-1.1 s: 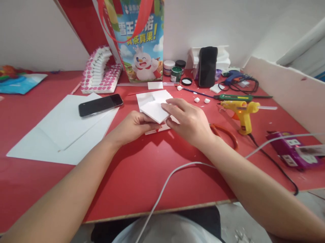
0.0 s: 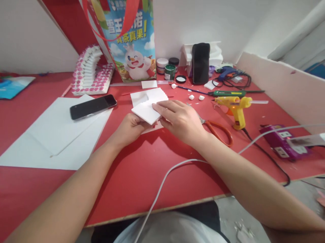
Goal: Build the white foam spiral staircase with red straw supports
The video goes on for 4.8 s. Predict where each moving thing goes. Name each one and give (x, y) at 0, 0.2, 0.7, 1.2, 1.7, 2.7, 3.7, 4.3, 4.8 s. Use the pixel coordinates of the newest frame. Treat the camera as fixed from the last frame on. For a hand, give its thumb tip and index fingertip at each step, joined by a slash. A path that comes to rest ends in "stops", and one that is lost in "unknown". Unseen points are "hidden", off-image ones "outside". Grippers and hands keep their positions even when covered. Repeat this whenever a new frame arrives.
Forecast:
left hand: (155, 123)/(155, 125) (156, 123)/(156, 123) (156, 124)/(156, 123) (153, 123)/(155, 124) (148, 123)/(153, 121) (151, 123)/(154, 123) (149, 123)/(150, 124) (130, 116)/(131, 110) (140, 113)/(139, 113)
right hand: (161, 115)/(152, 107) (162, 115)/(152, 107) (162, 116)/(152, 109) (163, 114)/(153, 108) (163, 114)/(153, 108) (161, 116)/(149, 109) (164, 117)/(146, 107) (171, 117)/(172, 107) (178, 112)/(174, 103)

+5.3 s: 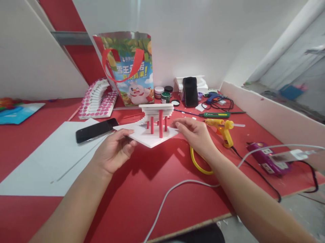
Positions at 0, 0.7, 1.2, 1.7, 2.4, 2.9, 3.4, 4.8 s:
white foam spiral staircase model with red straw supports: (153, 126) (151, 126) (153, 130) (153, 130) (151, 130) (149, 123) (147, 117) (151, 137)
left hand: (133, 133)/(129, 130) (134, 136)/(135, 130) (140, 137)/(141, 135) (136, 137)/(137, 134) (134, 136)/(135, 134) (131, 135)/(132, 132) (130, 136)/(126, 134) (140, 147)/(136, 143)
right hand: (177, 124)/(173, 125) (178, 124)/(173, 124) (175, 127)/(172, 128) (176, 127)/(172, 128) (176, 129)/(172, 129) (179, 123)/(173, 123) (182, 122)/(174, 120) (172, 138)/(168, 139)

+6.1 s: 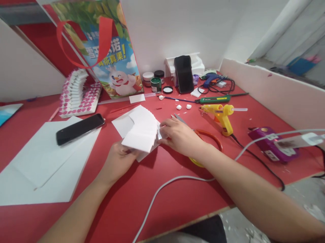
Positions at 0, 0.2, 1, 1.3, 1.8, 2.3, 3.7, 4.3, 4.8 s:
white foam spiral staircase model with red straw supports: (140, 131) (139, 131) (140, 131) (139, 131) (140, 130) (140, 127) (147, 127) stops
left hand: (144, 147)/(144, 148) (145, 147)/(144, 148) (142, 147)/(142, 144) (134, 151)/(145, 147) (130, 168)/(138, 158) (130, 168)/(136, 156) (115, 128)/(128, 110) (120, 142)/(146, 125) (122, 140)/(137, 118)
right hand: (159, 141)/(164, 137) (158, 141)/(163, 138) (159, 141)/(164, 139) (161, 139)/(164, 138) (161, 139)/(164, 138) (163, 134)/(165, 136) (175, 126)/(173, 132) (172, 127)/(172, 131) (173, 124)/(172, 127)

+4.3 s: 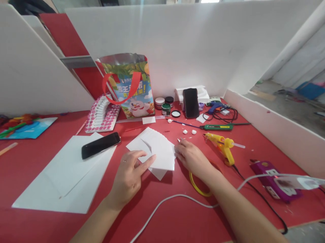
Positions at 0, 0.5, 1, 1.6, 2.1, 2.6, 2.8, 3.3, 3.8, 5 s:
white foam spiral staircase model with red straw supports: (155, 151) (155, 152) (155, 152) (154, 154) (155, 154) (159, 152) (159, 152) (166, 146) (156, 143) (155, 146)
left hand: (134, 165)/(157, 156) (135, 164)/(151, 150) (140, 163)/(145, 163) (159, 169)/(164, 169) (148, 165)/(150, 163) (136, 168)/(141, 160) (140, 166)/(145, 159) (150, 151)/(155, 149) (138, 157)/(148, 149) (140, 160)/(149, 153)
right hand: (177, 152)/(177, 155) (178, 150)/(177, 152) (181, 146)/(173, 140) (177, 160)/(162, 152) (174, 155)/(164, 149) (179, 148)/(174, 146) (179, 149)/(173, 146) (183, 145)/(176, 140) (166, 139)/(164, 135) (167, 143)/(165, 138)

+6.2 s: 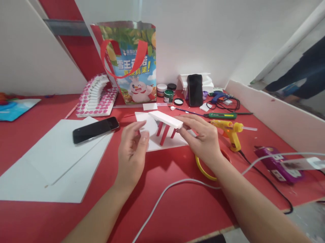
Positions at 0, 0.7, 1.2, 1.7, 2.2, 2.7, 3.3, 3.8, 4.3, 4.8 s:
white foam spiral staircase model with red straw supports: (162, 129) (168, 135) (167, 156) (173, 171) (162, 137) (156, 143) (162, 156) (160, 156) (156, 158) (156, 158)
left hand: (148, 131)/(147, 124) (129, 121)/(148, 125) (150, 139)/(159, 139) (163, 157)/(163, 155) (148, 134)/(153, 132) (141, 133)/(142, 132) (135, 142)/(137, 148) (154, 118)/(153, 125) (159, 120)/(157, 124) (160, 120)/(158, 123)
right hand: (180, 127)/(173, 121) (197, 121)/(194, 119) (203, 121)/(201, 128) (200, 127)/(187, 123) (195, 111)/(201, 120) (172, 135)/(173, 135) (179, 137)/(177, 135) (172, 138)/(169, 138) (167, 140)/(162, 142) (168, 142)/(163, 142)

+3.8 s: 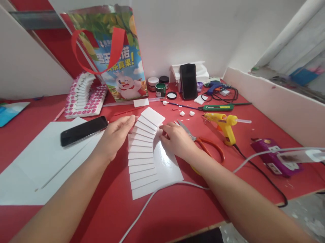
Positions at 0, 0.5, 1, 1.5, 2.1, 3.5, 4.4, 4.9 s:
white foam spiral staircase model with red straw supports: (149, 154) (145, 156) (145, 156) (145, 156) (145, 156) (147, 159) (149, 160) (144, 149)
left hand: (137, 115)/(140, 123) (145, 117)/(145, 121) (146, 117)/(146, 120) (145, 112)/(147, 122) (147, 113)/(151, 120) (130, 131)/(133, 134) (138, 136)/(139, 134) (126, 129)/(125, 122)
right hand: (163, 134)/(160, 134) (157, 137)/(153, 139) (158, 139)/(154, 139) (157, 139)/(154, 139) (158, 139)/(155, 139) (155, 128)/(155, 136) (154, 117)/(165, 133) (157, 125)/(163, 139)

